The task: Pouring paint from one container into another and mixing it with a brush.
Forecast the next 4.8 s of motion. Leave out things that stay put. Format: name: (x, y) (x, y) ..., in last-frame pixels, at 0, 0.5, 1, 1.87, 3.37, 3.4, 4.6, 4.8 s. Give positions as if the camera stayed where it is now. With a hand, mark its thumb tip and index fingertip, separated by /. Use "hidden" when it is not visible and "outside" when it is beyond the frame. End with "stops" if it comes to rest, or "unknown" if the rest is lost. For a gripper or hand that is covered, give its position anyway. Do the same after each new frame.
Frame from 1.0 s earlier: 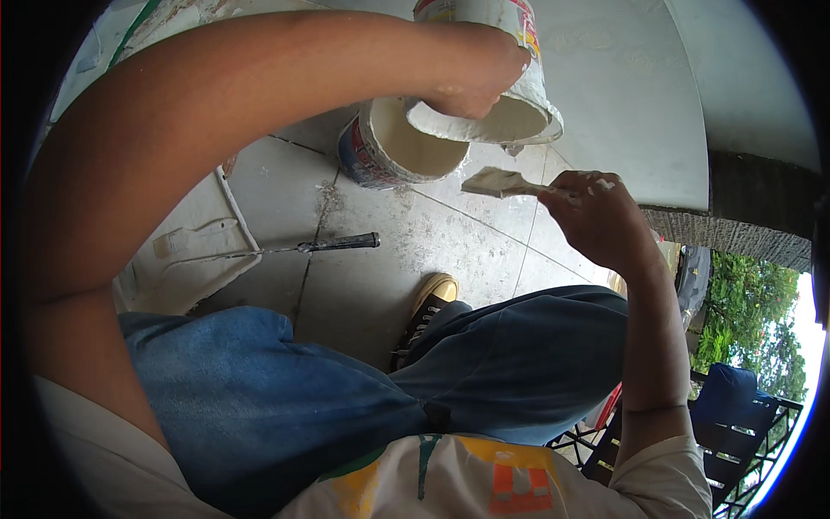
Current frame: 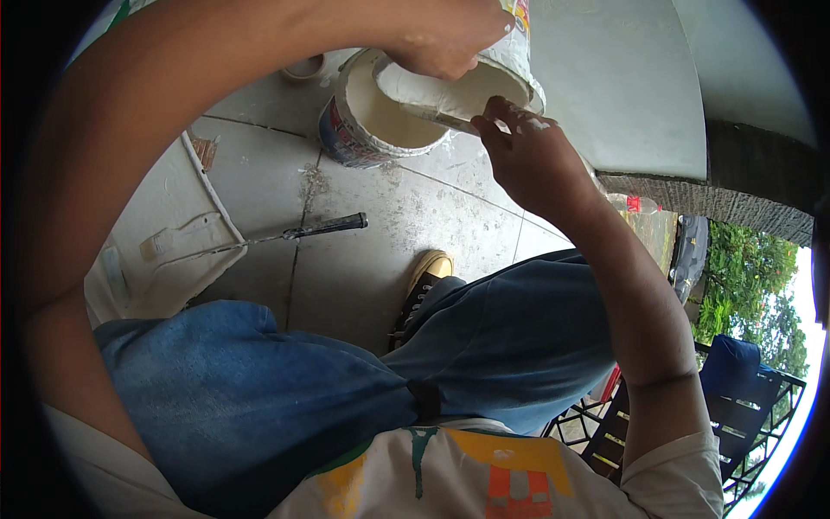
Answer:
white paint bucket with red-striped label: (473, 65) (446, 54) (458, 48) (444, 47) (447, 46) (444, 46) (450, 40) (443, 37)
paint-covered paintbrush: (451, 121) (464, 59) (425, 77) hidden hidden hidden (467, 78) (464, 86)
left hand: (440, 66)/(438, 27) (441, 30)/(436, 9) (447, 17)/outside (444, 10)/outside (457, 11)/outside (456, 8)/outside (437, 3)/outside outside
right hand: (464, 132)/(468, 114) (458, 62)/(465, 55) (447, 93)/(442, 73) (460, 37)/(457, 53) (452, 35)/(450, 38) (443, 37)/(445, 36) (524, 86)/(508, 77) (523, 92)/(503, 85)

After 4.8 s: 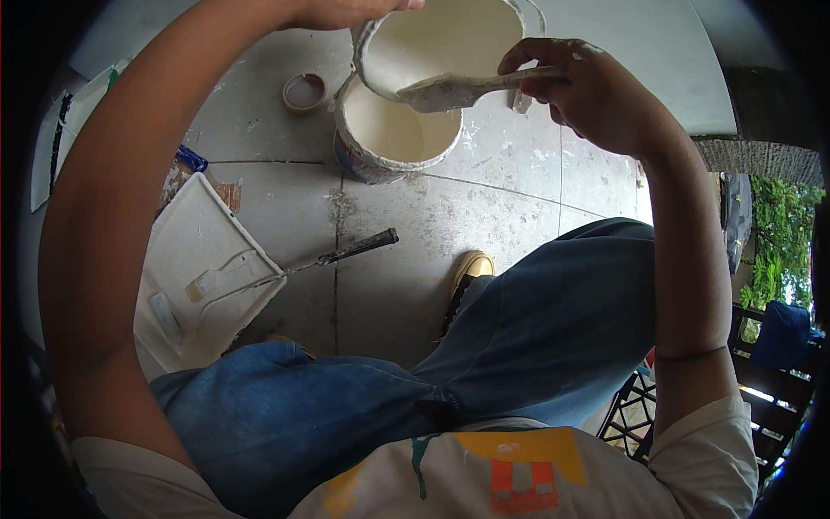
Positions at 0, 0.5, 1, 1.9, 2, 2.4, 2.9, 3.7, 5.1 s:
white paint bucket with red-striped label: (438, 42) (443, 39) (448, 39) (445, 40) (446, 41) (451, 39) (447, 43) (453, 35) (460, 28)
paint-covered paintbrush: (472, 87) (465, 130) (466, 148) (487, 140) (502, 131) (489, 119) (504, 129) (461, 79) (484, 132)
left hand: (409, 4)/outside outside (436, 4)/outside (439, 6)/outside (438, 7)/outside (442, 4)/outside (437, 8)/outside (449, 21)/outside (459, 32)/(450, 9)
right hand: (532, 82)/(512, 78) (511, 124)/(480, 113) (523, 153)/(486, 131) (542, 131)/(516, 120) (550, 119)/(530, 113) (537, 107)/(539, 125) (549, 116)/(546, 129) (516, 90)/(487, 78) (527, 118)/(520, 119)

